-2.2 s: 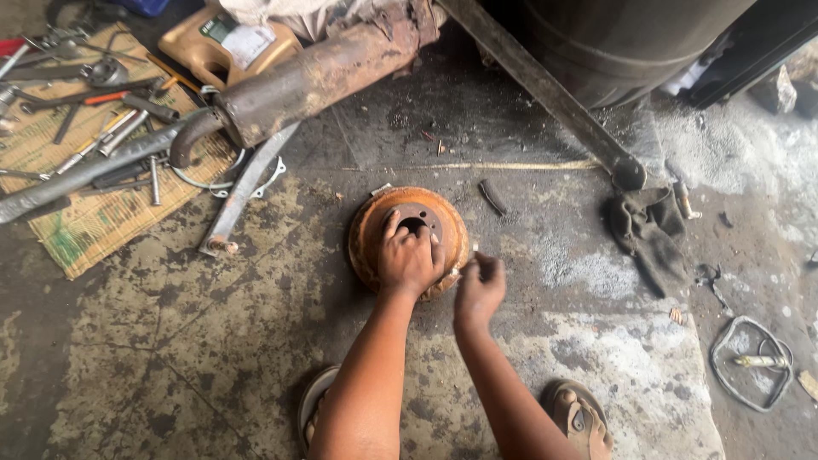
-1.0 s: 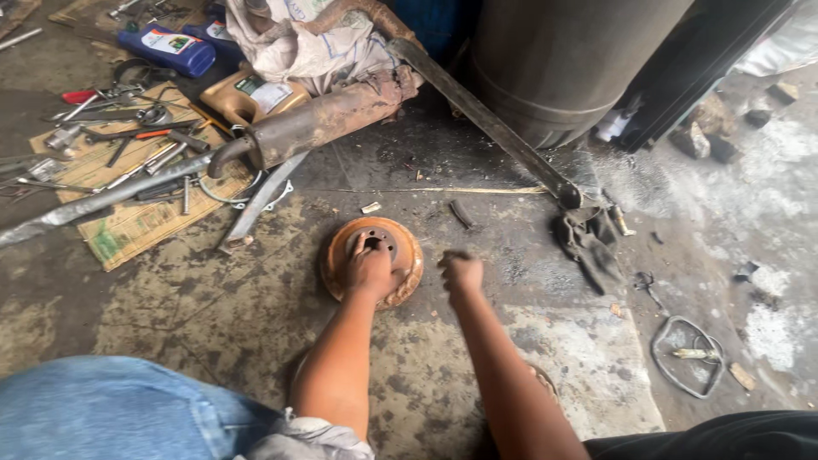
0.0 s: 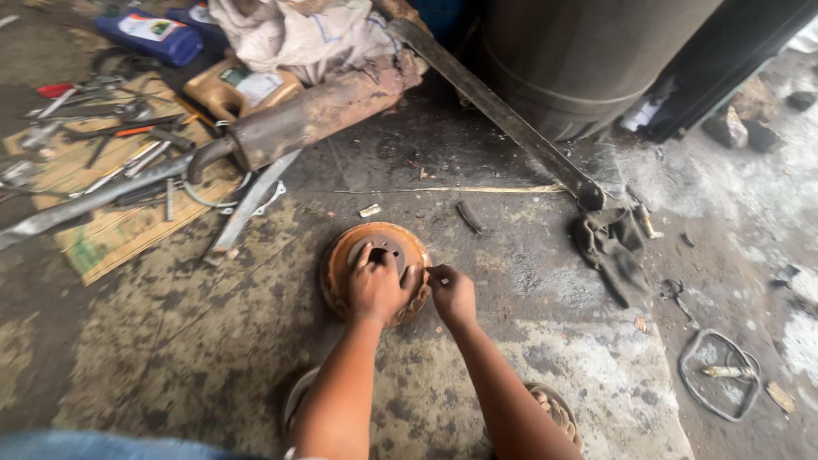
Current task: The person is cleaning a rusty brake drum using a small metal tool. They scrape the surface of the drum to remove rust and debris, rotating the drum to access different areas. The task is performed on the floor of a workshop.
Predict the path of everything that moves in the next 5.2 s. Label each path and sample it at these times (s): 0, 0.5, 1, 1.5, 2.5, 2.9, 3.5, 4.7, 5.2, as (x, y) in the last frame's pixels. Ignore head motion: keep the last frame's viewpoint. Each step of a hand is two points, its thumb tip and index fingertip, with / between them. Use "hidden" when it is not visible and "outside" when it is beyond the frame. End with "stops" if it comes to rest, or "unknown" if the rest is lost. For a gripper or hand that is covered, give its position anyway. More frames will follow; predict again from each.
left hand: (414, 267)/(387, 262) (410, 264)/(387, 263) (411, 263)/(388, 258) (411, 260)/(388, 258) (412, 264)/(388, 261) (410, 279)/(391, 255) (414, 280)/(388, 260) (402, 274)/(387, 260) (401, 277)/(386, 267)
right hand: (433, 274)/(431, 267) (427, 265)/(427, 259) (433, 266)/(430, 262) (430, 263)/(430, 260) (426, 254)/(426, 251) (426, 253)/(427, 250) (427, 259)/(424, 253) (429, 280)/(426, 275) (429, 280)/(426, 273)

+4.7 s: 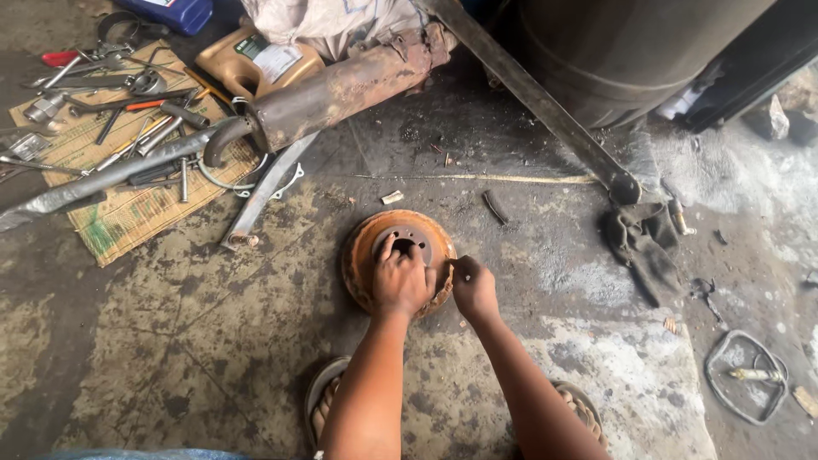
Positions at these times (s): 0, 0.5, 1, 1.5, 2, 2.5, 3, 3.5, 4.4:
small metal scraping tool: (451, 262) (445, 272) (448, 261) (449, 266) (448, 253) (451, 270) (449, 257) (452, 267) (467, 254)
left hand: (428, 269)/(411, 254) (427, 271)/(411, 261) (428, 269)/(412, 260) (427, 265)/(414, 259) (428, 266)/(412, 253) (432, 269)/(415, 259) (430, 263)/(414, 256) (433, 261)/(414, 254) (445, 245)/(417, 250)
right hand: (454, 274)/(450, 269) (453, 274)/(449, 266) (451, 270)/(450, 267) (454, 266)/(451, 262) (453, 263)/(451, 260) (455, 266)/(454, 260) (455, 261)/(453, 258) (452, 277)/(449, 271) (472, 257)/(470, 251)

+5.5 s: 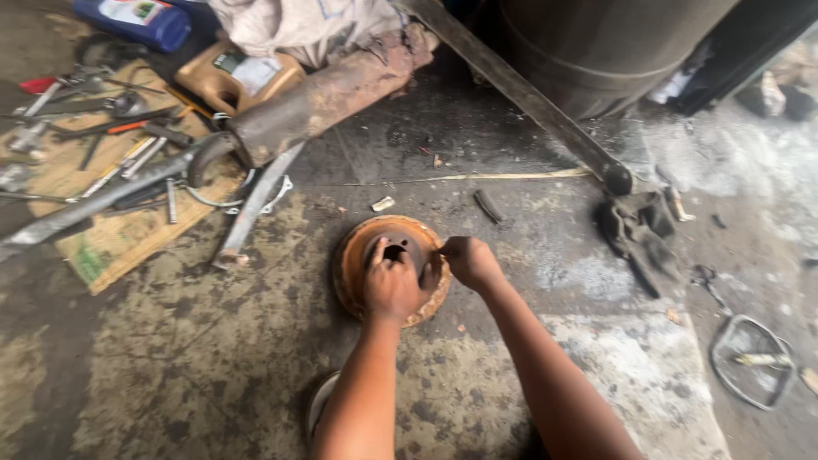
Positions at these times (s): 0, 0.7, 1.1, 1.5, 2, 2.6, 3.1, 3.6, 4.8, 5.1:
small metal scraping tool: (441, 250) (438, 252) (439, 249) (442, 259) (439, 250) (435, 242) (444, 257) (443, 269) (439, 287) (440, 290)
right hand: (446, 260)/(446, 258) (448, 259)/(447, 256) (443, 257)/(445, 253) (442, 257)/(442, 254) (442, 258)/(447, 259) (440, 257)/(441, 251) (441, 261)/(445, 258) (447, 271)/(444, 270) (444, 278)/(442, 278) (446, 282)/(443, 279)

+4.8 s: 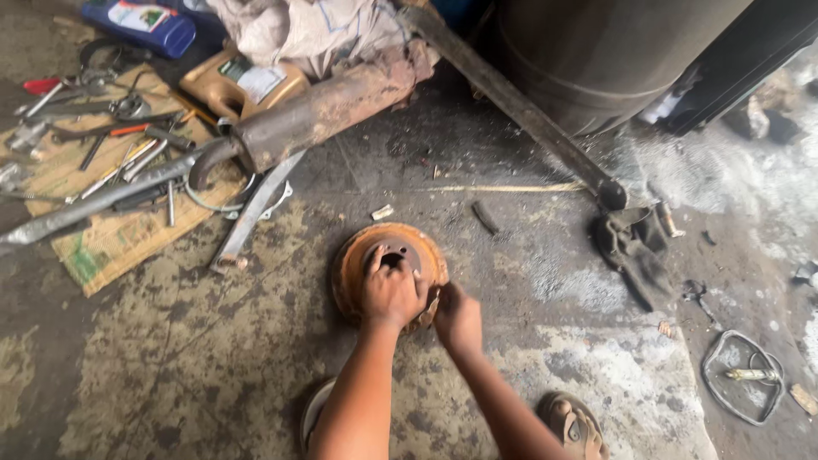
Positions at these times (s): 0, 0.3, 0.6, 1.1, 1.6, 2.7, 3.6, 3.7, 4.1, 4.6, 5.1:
rusty brake drum: (390, 277) (391, 281) (389, 279) (391, 277) (390, 275) (400, 261) (402, 266) (400, 267) (405, 274) (398, 259) (404, 274)
small metal scraping tool: (438, 291) (439, 294) (435, 286) (436, 283) (435, 278) (451, 273) (453, 263) (453, 271) (453, 284) (451, 261) (452, 277)
left hand: (417, 271)/(401, 271) (418, 274)/(402, 275) (420, 276)/(403, 275) (417, 273)/(401, 273) (419, 271)/(403, 274) (423, 251)/(409, 270) stops
right hand: (443, 283)/(441, 283) (444, 286)/(442, 283) (444, 285)/(442, 281) (437, 278)/(438, 280) (437, 283)/(440, 283) (458, 281)/(453, 273) (456, 276)/(457, 274) (459, 277)/(458, 272) (455, 280)/(455, 274) (456, 276)/(456, 273) (449, 273)/(453, 272)

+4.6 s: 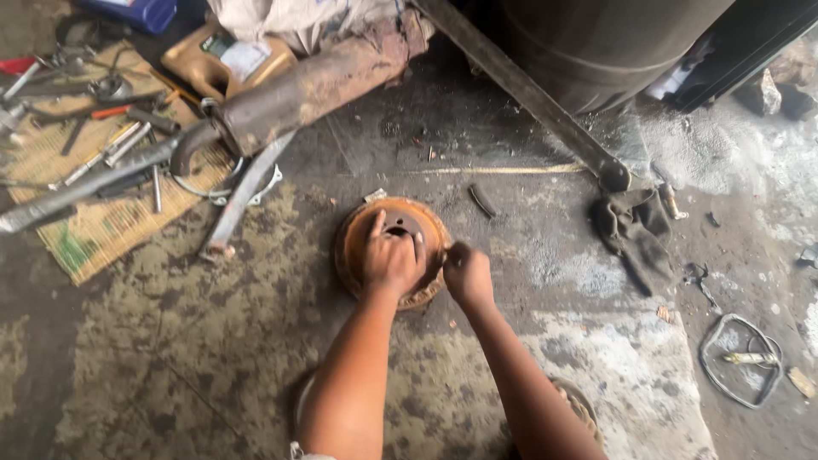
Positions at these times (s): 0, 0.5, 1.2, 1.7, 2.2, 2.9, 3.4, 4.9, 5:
rusty brake drum: (392, 253) (399, 268) (395, 256) (398, 271) (393, 262) (392, 264) (377, 287) (385, 273) (387, 273)
small metal scraping tool: (447, 252) (449, 268) (447, 248) (448, 268) (446, 257) (453, 259) (470, 256) (438, 260) (443, 268)
left hand: (423, 241)/(411, 258) (421, 244)/(411, 264) (424, 242)/(411, 260) (423, 250)/(409, 266) (424, 249)/(410, 264) (428, 262)/(406, 259) (419, 262)/(390, 270) (413, 257)/(397, 280) (413, 257)/(395, 280)
right hand: (452, 268)/(453, 264) (446, 265)/(450, 263) (450, 261)/(451, 259) (448, 263)/(450, 260) (445, 264)/(449, 263) (458, 265)/(458, 257) (476, 262)/(474, 254) (447, 271)/(445, 268) (446, 271)/(443, 267)

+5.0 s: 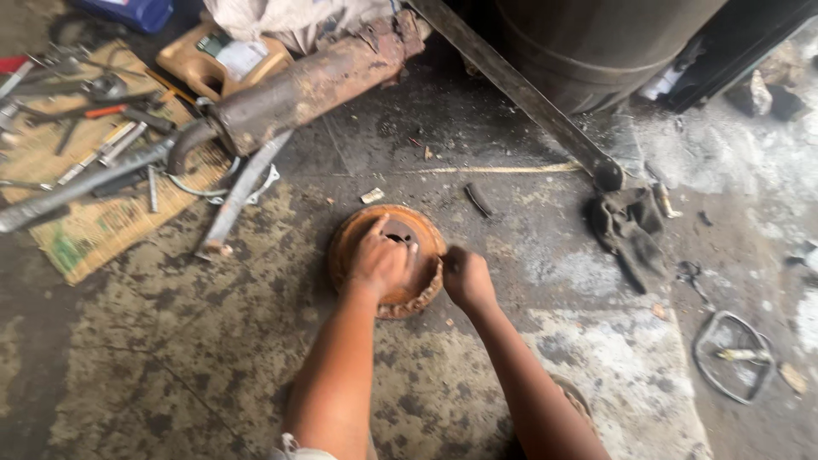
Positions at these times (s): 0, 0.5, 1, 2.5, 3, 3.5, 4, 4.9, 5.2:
small metal scraping tool: (442, 258) (446, 260) (440, 249) (442, 260) (440, 264) (441, 259) (439, 284) (442, 251) (446, 265)

